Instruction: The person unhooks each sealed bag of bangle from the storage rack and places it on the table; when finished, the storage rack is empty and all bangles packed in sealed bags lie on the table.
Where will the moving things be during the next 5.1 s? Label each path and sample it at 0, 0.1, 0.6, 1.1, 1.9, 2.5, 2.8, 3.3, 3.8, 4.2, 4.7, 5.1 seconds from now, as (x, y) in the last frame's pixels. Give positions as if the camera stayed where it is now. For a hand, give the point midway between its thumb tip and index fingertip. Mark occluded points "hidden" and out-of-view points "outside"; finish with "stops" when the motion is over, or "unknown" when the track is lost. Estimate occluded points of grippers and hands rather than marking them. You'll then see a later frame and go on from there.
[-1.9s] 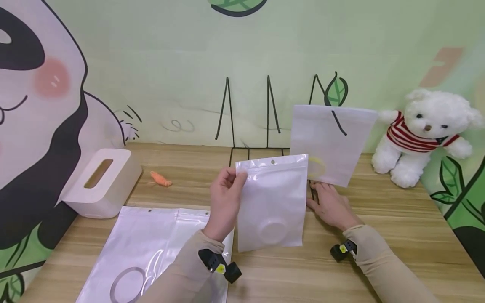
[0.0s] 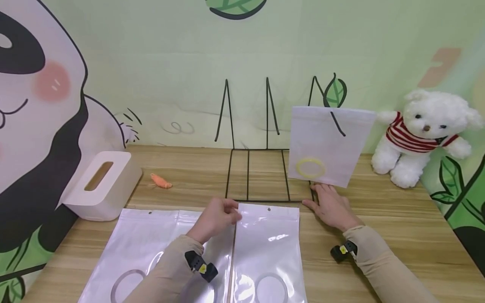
left hand: (239, 208) (238, 208) (237, 209) (238, 208) (237, 208) (236, 207) (231, 191) (228, 183) (230, 187) stops

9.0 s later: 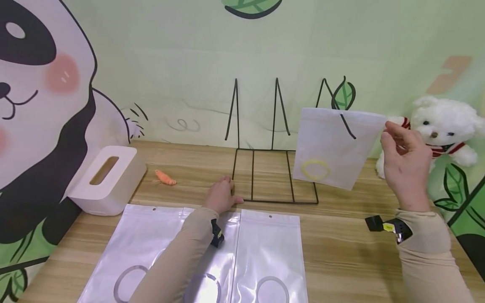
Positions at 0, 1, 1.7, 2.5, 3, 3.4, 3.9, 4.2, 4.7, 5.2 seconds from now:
sealed bag with yellow bangle: (336, 147) (336, 149) (337, 150) (338, 153) (340, 157) (341, 160) (343, 164) (343, 166) (348, 170) (349, 175)
right hand: (371, 130) (367, 132) (364, 133) (366, 133) (369, 136) (371, 138) (373, 142) (375, 144) (379, 149) (382, 154)

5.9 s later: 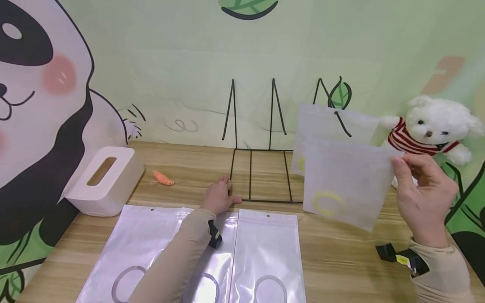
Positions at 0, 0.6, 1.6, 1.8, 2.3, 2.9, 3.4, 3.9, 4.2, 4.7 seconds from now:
sealed bag with yellow bangle: (348, 183) (349, 188) (355, 206) (354, 206) (353, 207) (353, 204) (350, 203) (350, 203) (350, 206) (349, 210)
right hand: (380, 158) (383, 162) (390, 173) (390, 174) (385, 175) (384, 172) (381, 172) (379, 171) stops

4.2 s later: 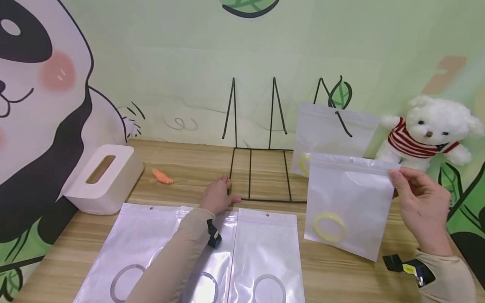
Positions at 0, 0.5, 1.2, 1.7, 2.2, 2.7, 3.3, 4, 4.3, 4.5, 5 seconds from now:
sealed bag with yellow bangle: (349, 205) (349, 210) (344, 221) (344, 223) (341, 226) (339, 230) (339, 241) (338, 252) (337, 255) (336, 257) (335, 259)
right hand: (377, 172) (375, 173) (367, 178) (363, 181) (359, 183) (355, 187) (351, 192) (348, 201) (348, 207) (347, 209) (345, 215)

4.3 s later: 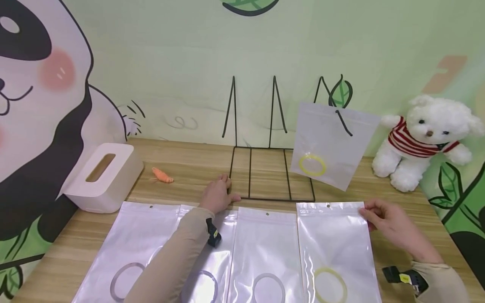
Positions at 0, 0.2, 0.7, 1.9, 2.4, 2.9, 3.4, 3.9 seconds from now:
right hand: (347, 206) (347, 208) (345, 214) (345, 220) (350, 187) (368, 147) (367, 132) (365, 128)

